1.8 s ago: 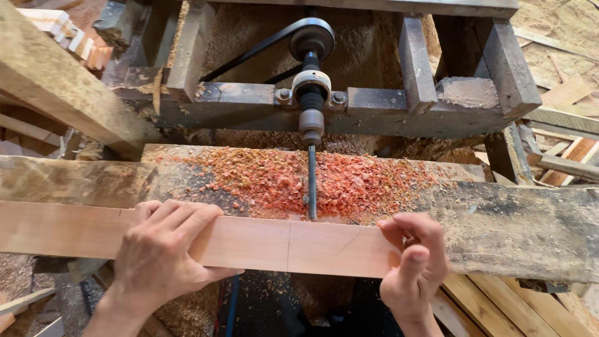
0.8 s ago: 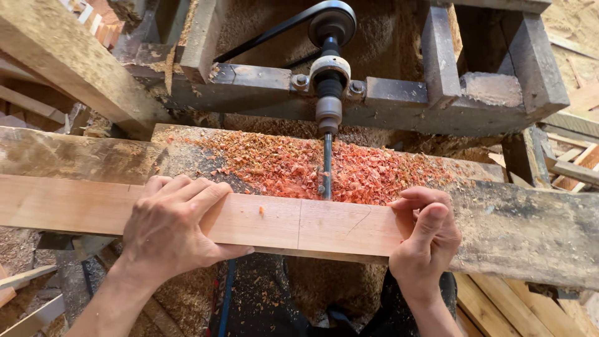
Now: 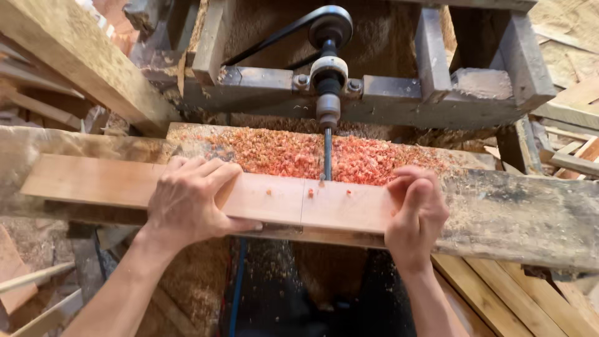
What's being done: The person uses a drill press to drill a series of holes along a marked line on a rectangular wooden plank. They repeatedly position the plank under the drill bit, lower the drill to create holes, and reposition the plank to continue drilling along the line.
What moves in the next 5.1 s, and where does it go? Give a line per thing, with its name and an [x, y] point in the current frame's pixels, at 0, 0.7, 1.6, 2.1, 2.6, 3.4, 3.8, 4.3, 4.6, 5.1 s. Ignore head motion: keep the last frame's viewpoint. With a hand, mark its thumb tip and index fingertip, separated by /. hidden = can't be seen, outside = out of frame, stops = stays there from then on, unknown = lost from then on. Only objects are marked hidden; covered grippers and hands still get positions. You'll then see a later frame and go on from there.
long light wooden plank: [213, 194] [223, 220] [250, 189] [248, 184] [244, 191] [242, 190] [231, 188] [234, 184] stops
left hand: [267, 236]/[236, 187] [259, 239]/[238, 197] [269, 226]/[257, 168] [273, 225]/[255, 170] [270, 230]/[256, 175] [269, 232]/[255, 175] [269, 230]/[249, 175] [269, 224]/[250, 171] [270, 218]/[243, 183] [273, 222]/[248, 181]
right hand: [419, 192]/[393, 186] [415, 284]/[408, 249] [445, 247]/[409, 229] [451, 217]/[409, 216] [456, 220]/[411, 216] [455, 220]/[413, 214] [443, 212]/[404, 207] [463, 218]/[418, 205] [471, 222]/[421, 211] [465, 221]/[419, 207]

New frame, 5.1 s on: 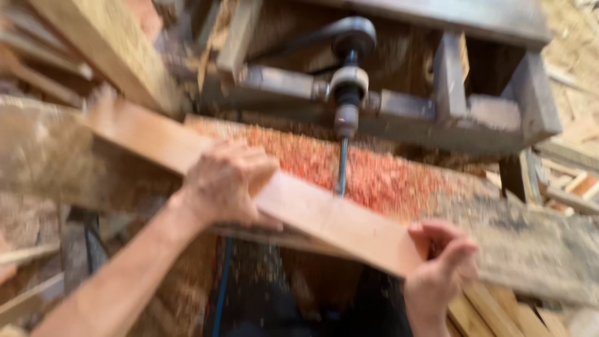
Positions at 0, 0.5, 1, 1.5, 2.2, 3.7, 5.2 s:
long light wooden plank: [251, 184] [253, 189] [238, 192] [233, 185] [230, 182] [229, 186] [221, 207]
left hand: [281, 225]/[260, 181] [292, 233]/[271, 184] [281, 231]/[260, 180] [267, 228]/[249, 174] [276, 230]/[256, 181] [271, 233]/[252, 182] [258, 245]/[240, 190]
right hand: [474, 243]/[426, 224] [474, 237]/[432, 216] [449, 220]/[410, 212] [443, 227]/[407, 211] [447, 230]/[413, 214] [431, 202]/[401, 192] [443, 242]/[401, 219]

